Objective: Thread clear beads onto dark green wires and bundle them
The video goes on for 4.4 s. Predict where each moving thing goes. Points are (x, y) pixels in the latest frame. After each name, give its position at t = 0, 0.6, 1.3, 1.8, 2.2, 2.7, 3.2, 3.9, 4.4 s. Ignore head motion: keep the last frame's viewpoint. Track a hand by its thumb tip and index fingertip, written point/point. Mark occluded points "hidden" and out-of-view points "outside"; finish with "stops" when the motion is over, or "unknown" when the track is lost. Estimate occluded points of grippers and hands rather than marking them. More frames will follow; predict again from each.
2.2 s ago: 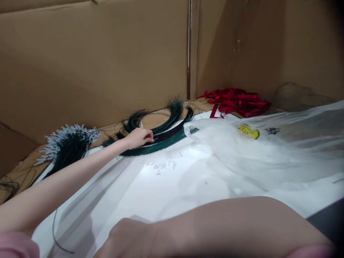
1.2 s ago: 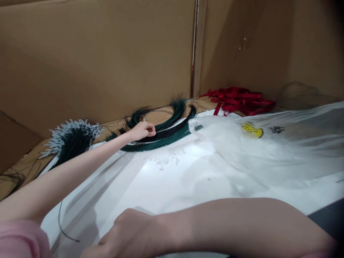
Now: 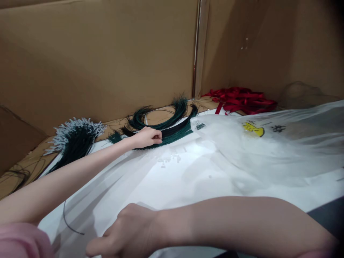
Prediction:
pair of dark green wires: hidden (160, 130) (126, 150) (119, 216) (107, 241) (104, 247) (101, 248) (96, 256) outside
left hand: (162, 142)/(158, 142) (160, 130)/(157, 134) (112, 159)/(108, 171) (92, 209)/(96, 215) (131, 193)/(132, 197) (128, 188)/(132, 184) (131, 179)/(129, 185) (134, 142)/(132, 151) (143, 140)/(141, 145)
right hand: outside/(110, 252) (104, 248)/(99, 246) (158, 119)/(143, 123) (132, 170)/(138, 191) (120, 202)/(130, 227) (120, 202)/(127, 230) (123, 201)/(124, 231) (124, 210)/(123, 241) unknown

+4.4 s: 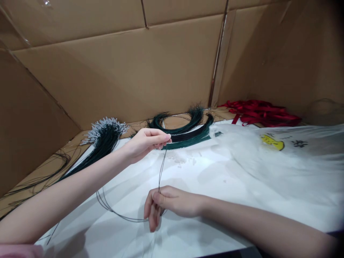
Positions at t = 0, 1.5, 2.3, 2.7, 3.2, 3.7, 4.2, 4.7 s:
pair of dark green wires: (137, 220) (168, 229) (192, 230) (189, 229) (187, 225) stops
small clear bead: hidden hidden (165, 156) (157, 177) (157, 179) stops
left hand: (172, 138)/(169, 143) (162, 162)/(160, 166) (165, 155)/(165, 157) (157, 174)/(158, 174) (157, 180)/(156, 176) (158, 181)/(157, 175) (159, 182)/(157, 177) (159, 183)/(157, 177)

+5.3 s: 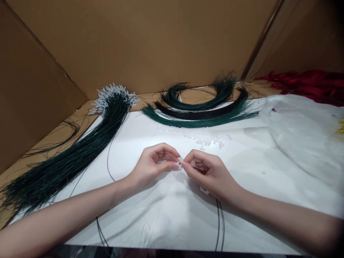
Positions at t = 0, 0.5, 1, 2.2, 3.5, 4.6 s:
pair of dark green wires: (220, 221) (220, 221) (220, 221) (220, 220) (219, 210) (223, 222)
left hand: (182, 166)/(178, 158) (181, 167)/(178, 157) (181, 167)/(178, 158) (182, 167)/(180, 157) (184, 163)/(179, 156) (180, 143)/(180, 142)
right hand: (184, 165)/(188, 172) (183, 166)/(187, 172) (183, 165)/(187, 171) (187, 161)/(185, 161) (182, 163)/(182, 164) (184, 165)/(186, 169)

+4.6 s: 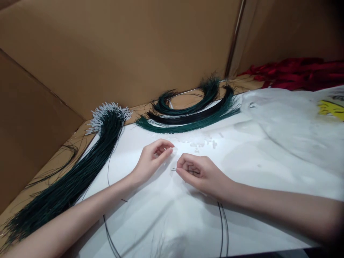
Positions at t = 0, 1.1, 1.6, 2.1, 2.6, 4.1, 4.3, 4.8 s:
small clear bead: hidden (178, 142) (169, 143) (170, 165) (172, 168) stops
left hand: (173, 150)/(173, 149) (176, 141)/(177, 142) (170, 144)/(167, 145) (169, 164)/(169, 164) (172, 168)/(171, 167) (173, 170)/(171, 163) stops

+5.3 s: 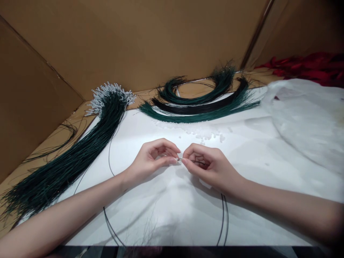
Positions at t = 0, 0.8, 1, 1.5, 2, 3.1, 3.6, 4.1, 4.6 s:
left hand: (179, 161)/(178, 154) (179, 163)/(179, 154) (179, 163)/(180, 155) (178, 163)/(179, 153) (180, 163)/(179, 154) (180, 160)/(181, 151) (179, 160)/(180, 151) (180, 161)/(182, 153) (180, 152)/(185, 139)
right hand: (184, 162)/(187, 166) (185, 163)/(186, 167) (185, 164)/(187, 167) (184, 164)/(187, 168) (184, 164)/(187, 168) (188, 159)/(184, 159) (188, 160)/(186, 157) (187, 164)/(184, 163) (183, 162)/(185, 166)

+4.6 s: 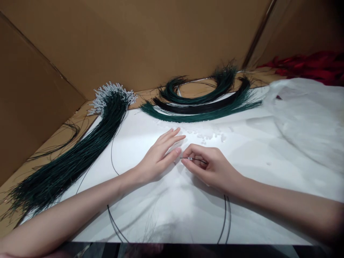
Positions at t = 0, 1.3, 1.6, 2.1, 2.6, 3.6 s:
left hand: (181, 151)/(186, 139) (178, 152)/(179, 148) (178, 151)/(177, 153) (177, 150)/(180, 151) (179, 154)/(179, 153) (178, 155)/(179, 154)
right hand: (184, 161)/(186, 165) (188, 154)/(188, 165) (187, 154)/(188, 164) (190, 148)/(187, 161) (188, 151)/(192, 162) (186, 155)/(188, 159)

